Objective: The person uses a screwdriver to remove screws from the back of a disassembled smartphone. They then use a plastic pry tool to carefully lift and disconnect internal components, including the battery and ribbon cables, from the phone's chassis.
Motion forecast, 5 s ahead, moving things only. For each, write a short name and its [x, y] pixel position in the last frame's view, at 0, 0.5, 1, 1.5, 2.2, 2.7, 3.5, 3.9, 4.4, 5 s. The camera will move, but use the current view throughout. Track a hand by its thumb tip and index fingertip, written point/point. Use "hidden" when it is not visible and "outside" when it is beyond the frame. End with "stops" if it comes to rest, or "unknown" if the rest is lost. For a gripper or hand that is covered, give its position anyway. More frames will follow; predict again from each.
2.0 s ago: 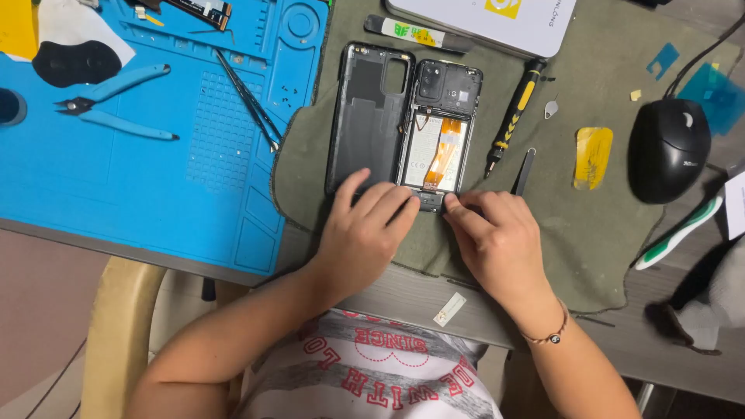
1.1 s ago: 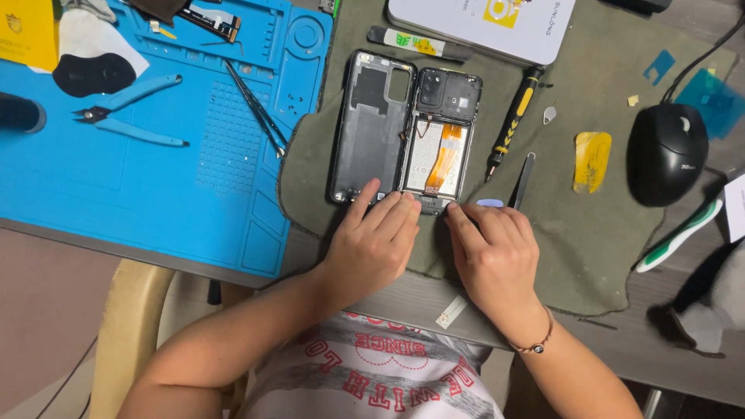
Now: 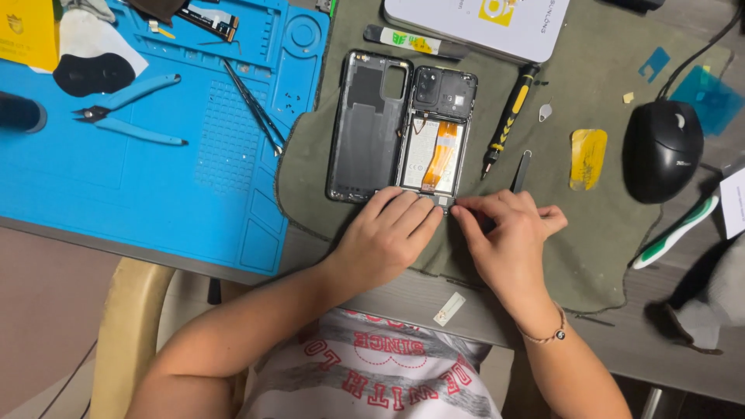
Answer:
black and yellow screwdriver: [510, 115] [510, 115] [510, 115] [510, 115] [510, 115] [510, 115] [567, 145] [530, 165] [526, 168] hidden
left hand: [433, 214]/[440, 210] [433, 212]/[433, 211] [436, 216]/[438, 211] [397, 200]/[399, 186] [423, 225]/[439, 209] [420, 240]/[439, 211] [423, 249]/[448, 206] [422, 249]/[448, 207] [425, 249]/[452, 207] [541, 210]/[556, 188]
right hand: [460, 208]/[461, 205] [457, 202]/[463, 212] [461, 202]/[468, 209] [449, 217]/[448, 198] [458, 222]/[453, 211] [488, 143]/[513, 144] [538, 154]/[535, 160] [499, 174]/[501, 170] [492, 176]/[496, 173] [476, 201]/[495, 204]

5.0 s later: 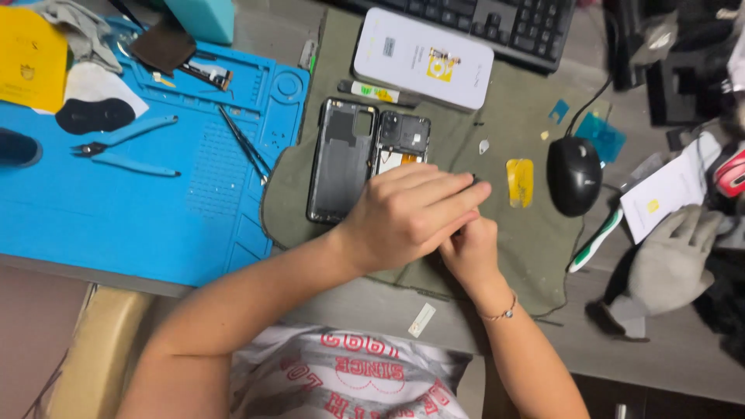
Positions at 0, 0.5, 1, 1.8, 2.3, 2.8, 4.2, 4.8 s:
black and yellow screwdriver: hidden hidden hidden hidden hidden hidden [462, 212] [479, 184]
left hand: [480, 207]/[488, 190] [472, 205]/[480, 208] [469, 211]/[466, 215] [466, 217]/[464, 217] [463, 218]/[459, 219] [468, 229]/[465, 226] [397, 228]/[396, 232] [392, 243]/[396, 235]
right hand: [437, 223]/[453, 224] [442, 216]/[456, 230] [441, 219]/[444, 207] [431, 227]/[439, 227] [439, 221]/[455, 234] [440, 227]/[437, 217] [437, 222]/[456, 202] [472, 193]/[482, 181]

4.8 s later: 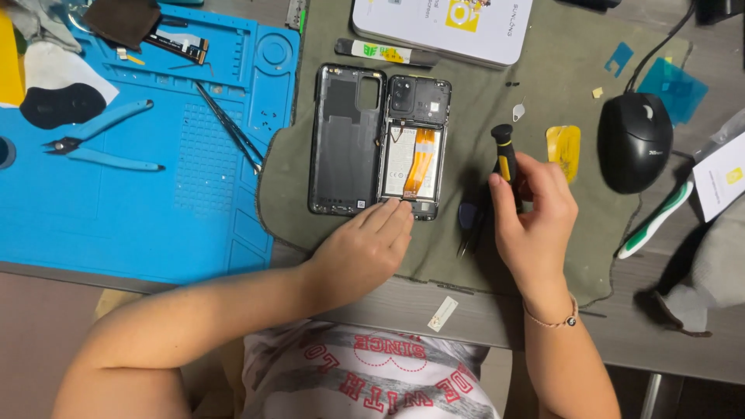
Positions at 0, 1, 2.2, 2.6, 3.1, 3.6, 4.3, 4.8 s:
black and yellow screwdriver: [506, 165] [426, 249] [535, 203] [506, 193] [495, 196] [463, 196] [465, 207] [467, 204]
small black phone speaker cover: [417, 209] [402, 210] stops
left hand: [403, 233]/[407, 224] [397, 250]/[399, 211] [410, 261]/[411, 224] [410, 273]/[411, 219] [411, 267]/[410, 219] [416, 272]/[417, 222] stops
right hand: [498, 173]/[510, 157] [432, 259]/[419, 220] [523, 182]/[630, 162] [497, 178]/[544, 173] [479, 186]/[537, 164] [458, 200]/[501, 182] [466, 217]/[490, 198] [466, 209]/[500, 202]

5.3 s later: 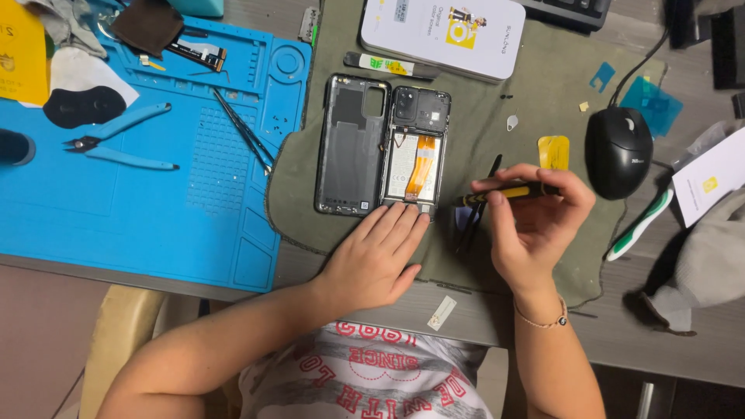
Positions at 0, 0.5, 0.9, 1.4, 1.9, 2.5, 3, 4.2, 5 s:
black and yellow screwdriver: [508, 193] [521, 185] [508, 180] [437, 236] [424, 246] [519, 195] [504, 190] [453, 208] [461, 204]
left hand: [420, 264]/[427, 217] [421, 273]/[425, 216] [409, 262]/[416, 227] [405, 259]/[411, 216] [403, 255]/[411, 210] [402, 226]/[413, 216] [405, 226]/[415, 216] [447, 206]/[467, 189] [454, 208]/[450, 198]
right hand: [498, 191]/[544, 176] [512, 177]/[554, 153] [500, 173]/[547, 160] [446, 248]/[429, 210] [438, 257]/[426, 215] [525, 172]/[525, 167] [506, 173]/[520, 172] [458, 210]/[488, 189] [454, 205]/[482, 186]

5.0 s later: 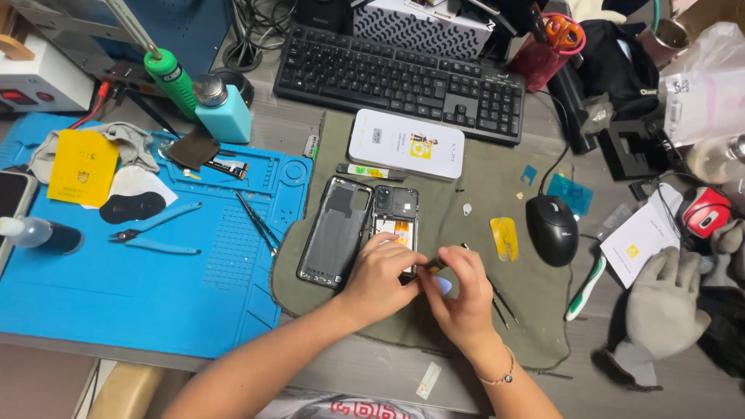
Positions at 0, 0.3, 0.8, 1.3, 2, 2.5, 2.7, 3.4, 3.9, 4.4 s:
black and yellow screwdriver: [430, 268] [459, 249] [468, 244] [466, 250] [462, 260] stops
small black phone speaker cover: hidden [392, 281] [395, 283] [395, 280] [394, 281] [392, 285] [394, 286] [397, 285] [399, 285] [429, 259]
left hand: [428, 274]/[424, 266] [367, 262]/[370, 261] [368, 288]/[364, 277] [373, 284]/[368, 275] [378, 283]/[370, 274] [373, 288]/[368, 276] [372, 288]/[369, 278] [377, 289]/[373, 277] [383, 293]/[375, 279] [409, 259]/[413, 242]
right hand: [426, 271]/[444, 252] [455, 256]/[490, 227] [468, 245]/[507, 220] [460, 256]/[450, 221] [414, 290]/[414, 276] [412, 294]/[412, 282] [413, 295]/[412, 285] [417, 291]/[417, 283] [420, 291]/[419, 281] [448, 269]/[453, 254]

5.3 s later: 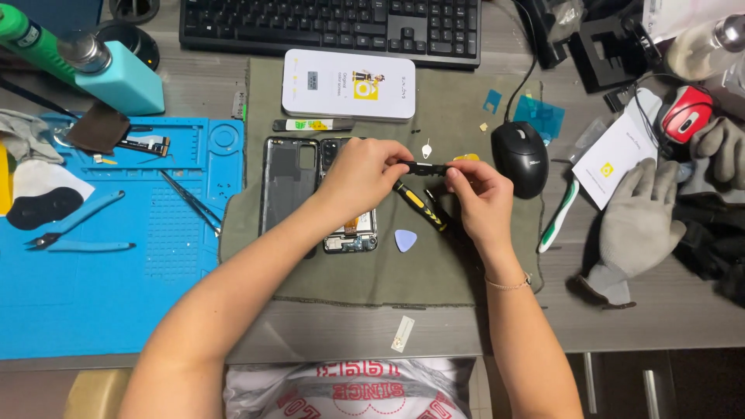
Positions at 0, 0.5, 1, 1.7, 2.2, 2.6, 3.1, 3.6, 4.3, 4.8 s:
small black phone speaker cover: [425, 169] [365, 225] [349, 243] [349, 242] [349, 240] [350, 240] [351, 241] [352, 240] [351, 242] [364, 241]
left hand: [404, 169]/[410, 161] [338, 230]/[342, 216] [333, 254]/[334, 237] [332, 249]/[331, 242] [332, 242]/[330, 243] [326, 243]/[333, 245] [327, 245]/[334, 244] [338, 244]/[333, 248] [344, 272]/[342, 240] [377, 279]/[353, 236]
right hand: [448, 169]/[447, 164] [391, 227]/[388, 206] [375, 249]/[366, 237] [378, 246]/[368, 241] [373, 242]/[372, 246] [378, 244]/[373, 249] [379, 244]/[369, 244] [378, 250]/[366, 245] [364, 229]/[390, 246] [367, 230]/[403, 246]

